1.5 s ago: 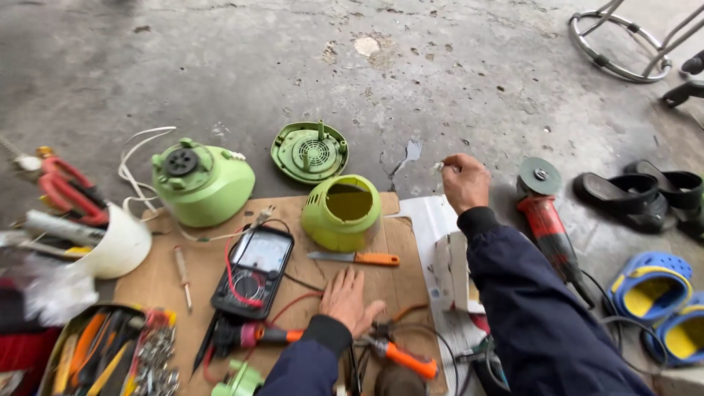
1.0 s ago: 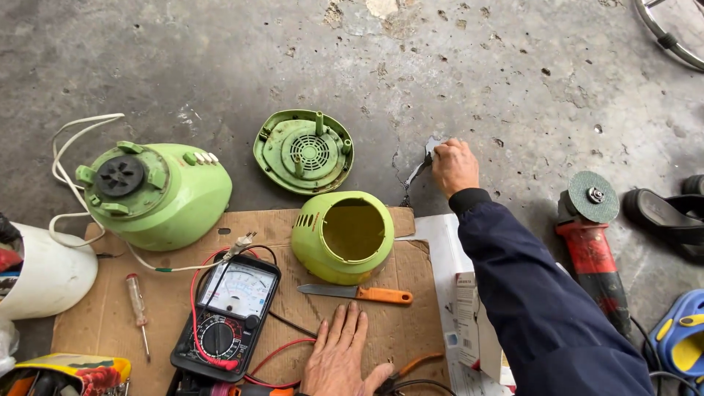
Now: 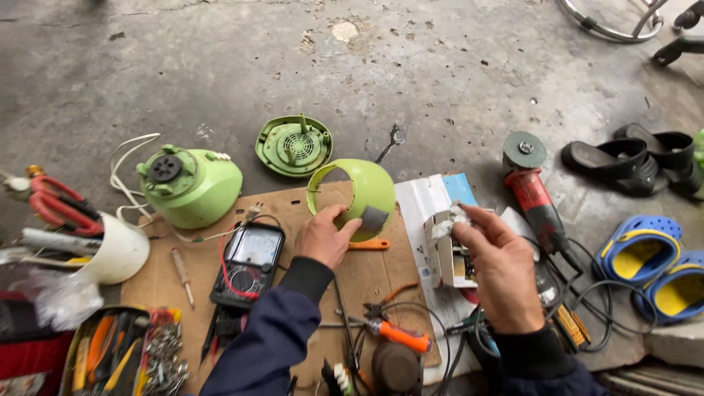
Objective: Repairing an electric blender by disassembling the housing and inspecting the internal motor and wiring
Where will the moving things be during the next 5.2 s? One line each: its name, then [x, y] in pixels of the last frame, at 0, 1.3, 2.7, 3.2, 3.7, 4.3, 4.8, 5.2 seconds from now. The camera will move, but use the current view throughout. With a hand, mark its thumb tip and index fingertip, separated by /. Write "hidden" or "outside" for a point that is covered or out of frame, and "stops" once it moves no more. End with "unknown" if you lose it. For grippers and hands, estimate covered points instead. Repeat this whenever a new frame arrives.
hollow green blender housing shell: [352, 199] [319, 383] [363, 350] [364, 349] [367, 346] [365, 344] [367, 344] [361, 341]
small crumpled white wipe: [445, 223] [413, 373] [387, 370] [401, 349] [406, 352] [392, 319] [379, 306] [379, 350]
left hand: [356, 222]/[345, 210] outside outside/[333, 314] outside/[344, 310] outside/[343, 308] outside/[343, 309] outside/[340, 308] [388, 390]/[328, 313]
right hand: [462, 231]/[460, 208] [422, 374]/[423, 348] [389, 371]/[392, 360] [404, 356]/[404, 348] [408, 362]/[408, 355] [397, 325]/[395, 318] [384, 310]/[381, 306] [388, 356]/[381, 343]

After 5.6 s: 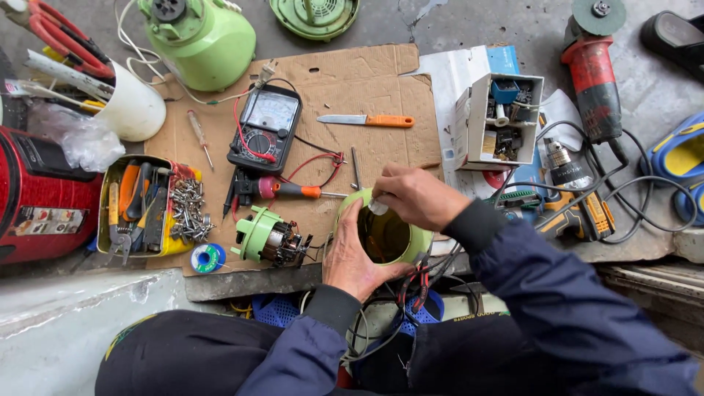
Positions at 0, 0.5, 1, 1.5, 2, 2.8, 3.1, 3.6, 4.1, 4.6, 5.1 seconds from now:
hollow green blender housing shell: [385, 230] [384, 230] [384, 233] [384, 235] [386, 238] [389, 236] [390, 237] [388, 237] [391, 230] [392, 265] [328, 306]
small crumpled white wipe: [377, 207] [405, 236] [390, 208] [382, 201] [422, 235] [423, 253] [401, 254] [383, 267] [407, 276] [436, 288] [402, 313]
left hand: [410, 268]/[360, 200] [410, 267]/[360, 199] [413, 274]/[354, 202] [411, 276]/[349, 203] [408, 280]/[353, 203] [403, 281]/[352, 203] [400, 286]/[356, 205] [397, 284]/[356, 204] [391, 270]/[356, 203] [336, 258]/[346, 235] [324, 309]/[322, 286]
right hand: [379, 198]/[382, 196] [413, 244]/[413, 242] [398, 209]/[400, 202] [395, 210]/[394, 203] [419, 245]/[422, 225] [404, 269]/[404, 263] [404, 275]/[402, 273] [400, 288]/[391, 284] [357, 288]/[368, 287] [430, 301]/[438, 300] [397, 332]/[401, 324]

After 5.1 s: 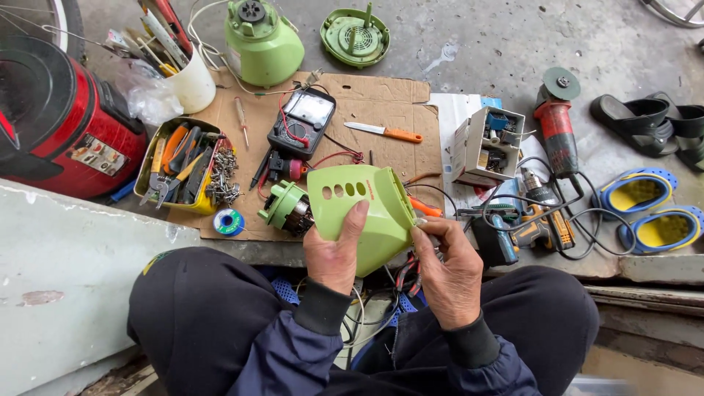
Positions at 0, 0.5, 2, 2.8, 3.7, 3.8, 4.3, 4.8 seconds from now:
hollow green blender housing shell: [363, 216] [349, 222] [380, 225] [362, 234] [351, 218] [350, 212] [363, 214] [372, 217]
small crumpled white wipe: [419, 222] [399, 217] [399, 203] [386, 216] [382, 209] [368, 222] [385, 213] [381, 216]
left hand: [363, 212]/[357, 204] [346, 206]/[346, 209] [376, 278]/[376, 266] [344, 247]/[345, 236] [372, 263]/[371, 251] [370, 260]/[372, 251] [374, 268]/[377, 254] [379, 277]/[378, 272]
right hand: [414, 237]/[418, 231] [395, 232]/[400, 224] [418, 202]/[412, 200] [390, 218]/[391, 209] [380, 220]/[380, 215] [368, 228]/[367, 224] [386, 225]/[389, 214] [382, 230]/[383, 220]

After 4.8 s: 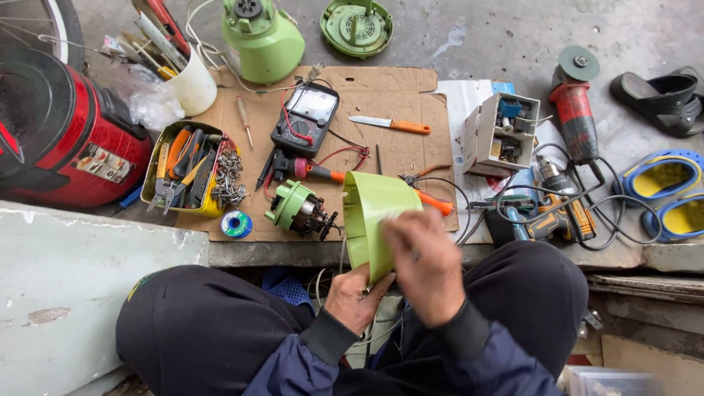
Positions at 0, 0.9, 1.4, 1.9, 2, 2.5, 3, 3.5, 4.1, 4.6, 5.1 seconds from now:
hollow green blender housing shell: [378, 218] [363, 217] [354, 203] [371, 207] [371, 206] [363, 209] [369, 222] [370, 223] [362, 219] [364, 235] [359, 228]
small crumpled white wipe: [387, 219] [441, 202] [459, 162] [411, 213] [399, 225] [383, 237] [417, 200] [430, 227] [409, 224] [436, 196] [436, 197]
left hand: [388, 280]/[387, 274] [366, 283]/[370, 265] [353, 243]/[362, 231] [352, 231]/[371, 217] [352, 233]/[375, 221] [327, 224]/[351, 203] [321, 237]/[335, 217] [310, 240]/[328, 223] [302, 244]/[317, 223] [301, 257]/[317, 232] [305, 255]/[320, 230]
right hand: [388, 233]/[389, 223] [455, 212]/[455, 205] [473, 159]/[468, 155] [394, 233]/[400, 222] [386, 247]/[390, 233] [374, 260]/[380, 244] [418, 206]/[426, 203] [428, 237]/[436, 231] [406, 232]/[420, 223] [444, 208]/[444, 198] [441, 205]/[443, 192]

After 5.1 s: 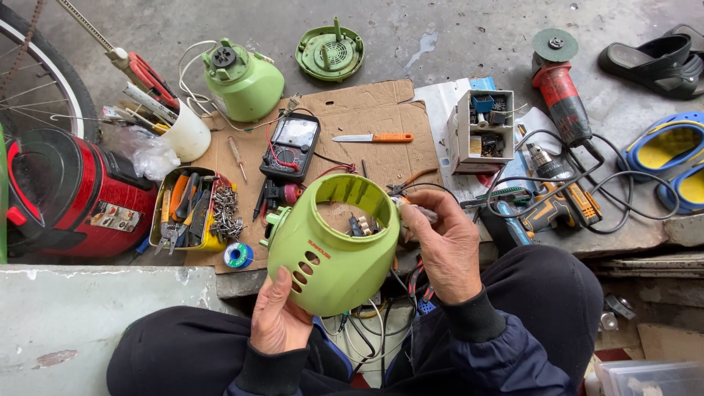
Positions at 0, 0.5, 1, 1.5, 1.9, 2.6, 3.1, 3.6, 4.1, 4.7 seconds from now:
hollow green blender housing shell: [336, 244] [342, 246] [345, 218] [337, 213] [317, 226] [330, 237] [337, 237] [341, 256] [350, 230] [400, 190]
left hand: [285, 276]/[300, 250] [276, 269]/[294, 251] [285, 242]/[294, 232] [286, 225]/[298, 214] [238, 265]/[292, 249] [260, 236]/[316, 226] [271, 238]/[318, 226] [303, 233]/[318, 247] [304, 209]/[315, 216] [371, 158]/[373, 172]
right hand: [405, 212]/[408, 199] [422, 213]/[421, 199] [411, 219]/[410, 205] [383, 224]/[382, 218] [364, 232]/[362, 227] [375, 237]/[374, 233] [380, 234]/[379, 231] [381, 232]/[378, 227] [424, 245]/[431, 237] [393, 223]/[394, 216]

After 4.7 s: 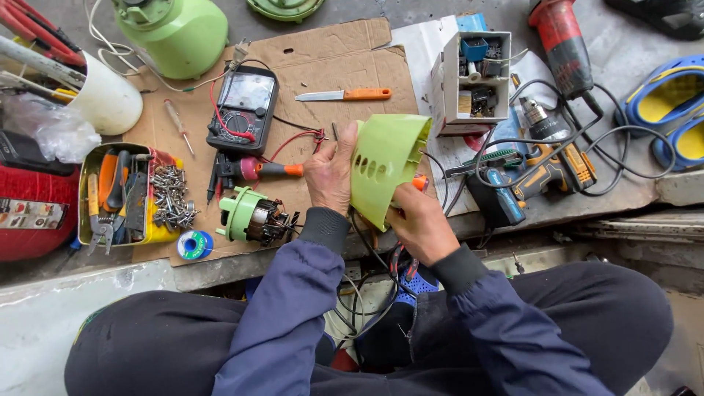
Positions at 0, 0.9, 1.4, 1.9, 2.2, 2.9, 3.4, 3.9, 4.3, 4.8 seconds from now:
hollow green blender housing shell: [388, 167] [385, 166] [383, 165] [385, 163] [384, 160] [362, 201] [379, 184] [387, 181] stops
left hand: [352, 130]/[355, 146] [356, 122]/[358, 147] [351, 114]/[355, 142] [360, 115]/[358, 141] [352, 114]/[351, 138] [320, 161]/[329, 187] [361, 142]/[342, 166] [359, 135]/[341, 156] [361, 138]/[344, 155] [366, 134]/[347, 147]
right hand: [381, 210]/[382, 202] [400, 188]/[397, 181] [397, 202]/[393, 198] [401, 167]/[400, 169] [386, 172]/[390, 173] [408, 221]/[414, 223] [392, 193]/[395, 194] [412, 200]/[410, 199] [423, 214]/[418, 212] [416, 203]/[406, 200]

